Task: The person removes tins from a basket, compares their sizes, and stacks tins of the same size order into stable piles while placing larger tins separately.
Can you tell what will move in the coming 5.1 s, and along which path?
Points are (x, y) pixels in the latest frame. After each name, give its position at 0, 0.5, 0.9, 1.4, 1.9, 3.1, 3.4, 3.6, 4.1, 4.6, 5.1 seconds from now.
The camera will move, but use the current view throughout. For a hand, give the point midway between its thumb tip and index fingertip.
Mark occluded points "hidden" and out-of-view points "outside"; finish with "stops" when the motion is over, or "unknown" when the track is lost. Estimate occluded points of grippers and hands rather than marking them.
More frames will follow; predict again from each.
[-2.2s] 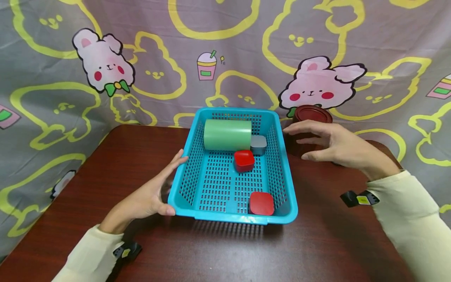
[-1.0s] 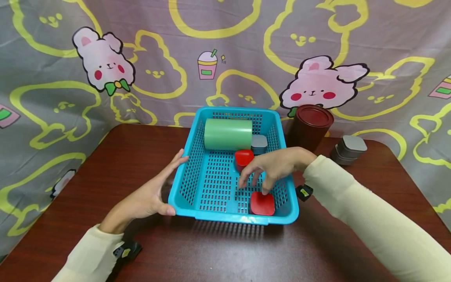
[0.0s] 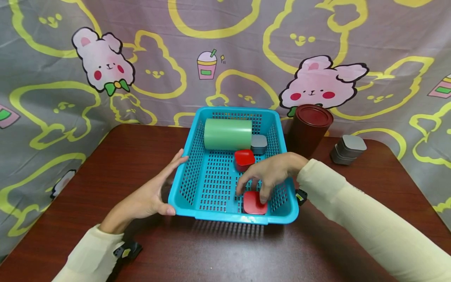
red square tin: (254, 203) (248, 202) (247, 202) (247, 203) (245, 200) (290, 165) (313, 158) (327, 152) (350, 140) (359, 137) (360, 136)
right hand: (249, 201) (247, 202) (247, 202) (246, 204) (245, 199) (291, 163) (314, 155) (327, 149) (350, 136) (359, 132) (359, 130)

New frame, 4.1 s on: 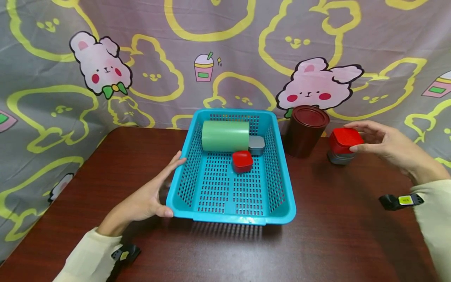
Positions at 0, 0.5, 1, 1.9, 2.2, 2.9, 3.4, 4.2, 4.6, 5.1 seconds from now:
red square tin: (345, 141) (354, 137) stops
right hand: (346, 136) (355, 132) (355, 131) (356, 131) (357, 131) (366, 121) (356, 110) (293, 121) (263, 133) (246, 147)

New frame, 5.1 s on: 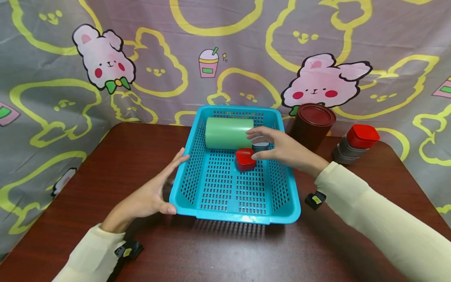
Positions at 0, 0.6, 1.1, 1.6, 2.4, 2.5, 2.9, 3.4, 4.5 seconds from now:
red square tin: (245, 160) (245, 160) (245, 161) (242, 161) (240, 162) (239, 163) (239, 166) (238, 169) (239, 164)
right hand: (250, 145) (244, 151) (240, 153) (238, 155) (238, 159) (238, 160) (237, 164) (237, 167) (238, 162)

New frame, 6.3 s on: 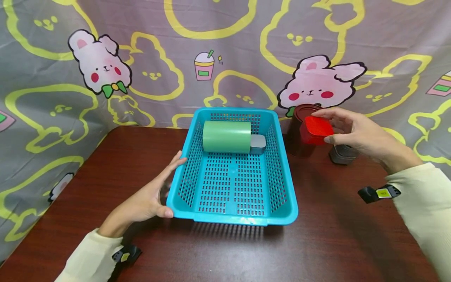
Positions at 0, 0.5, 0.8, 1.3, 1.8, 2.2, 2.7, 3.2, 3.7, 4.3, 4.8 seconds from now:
red square tin: (316, 131) (355, 125) (364, 123) (370, 124) (369, 125) (368, 125) stops
right hand: (318, 127) (357, 120) (365, 119) (371, 118) (369, 119) (368, 119) (370, 119) (374, 114) (373, 103) (339, 107) (296, 118)

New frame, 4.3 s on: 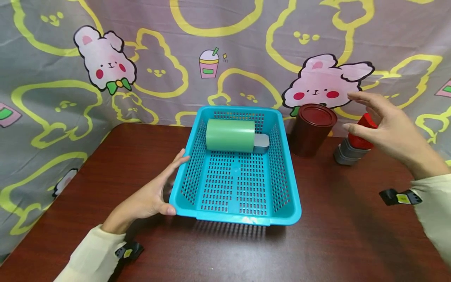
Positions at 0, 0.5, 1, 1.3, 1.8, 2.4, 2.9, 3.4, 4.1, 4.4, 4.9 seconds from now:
large green cylindrical tin: (230, 136) (230, 136) (230, 136) (230, 136) (230, 136) (230, 136) (228, 135) (228, 135) (228, 133) (230, 128) (233, 121)
right hand: (346, 107) (301, 118) (255, 118) (235, 125) (219, 139) (214, 145) (215, 147) (214, 147) (213, 144) (213, 139) (212, 132)

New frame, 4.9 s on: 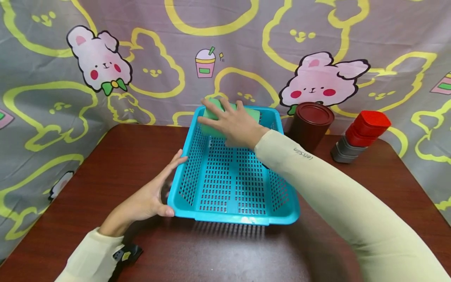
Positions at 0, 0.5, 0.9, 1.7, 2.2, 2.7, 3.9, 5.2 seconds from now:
large green cylindrical tin: (230, 121) (240, 107) (264, 99) (321, 122) (321, 144) (315, 153) stops
right hand: (209, 132) (216, 116) (243, 101) (312, 116) (316, 138) (312, 147) (311, 153) (313, 149)

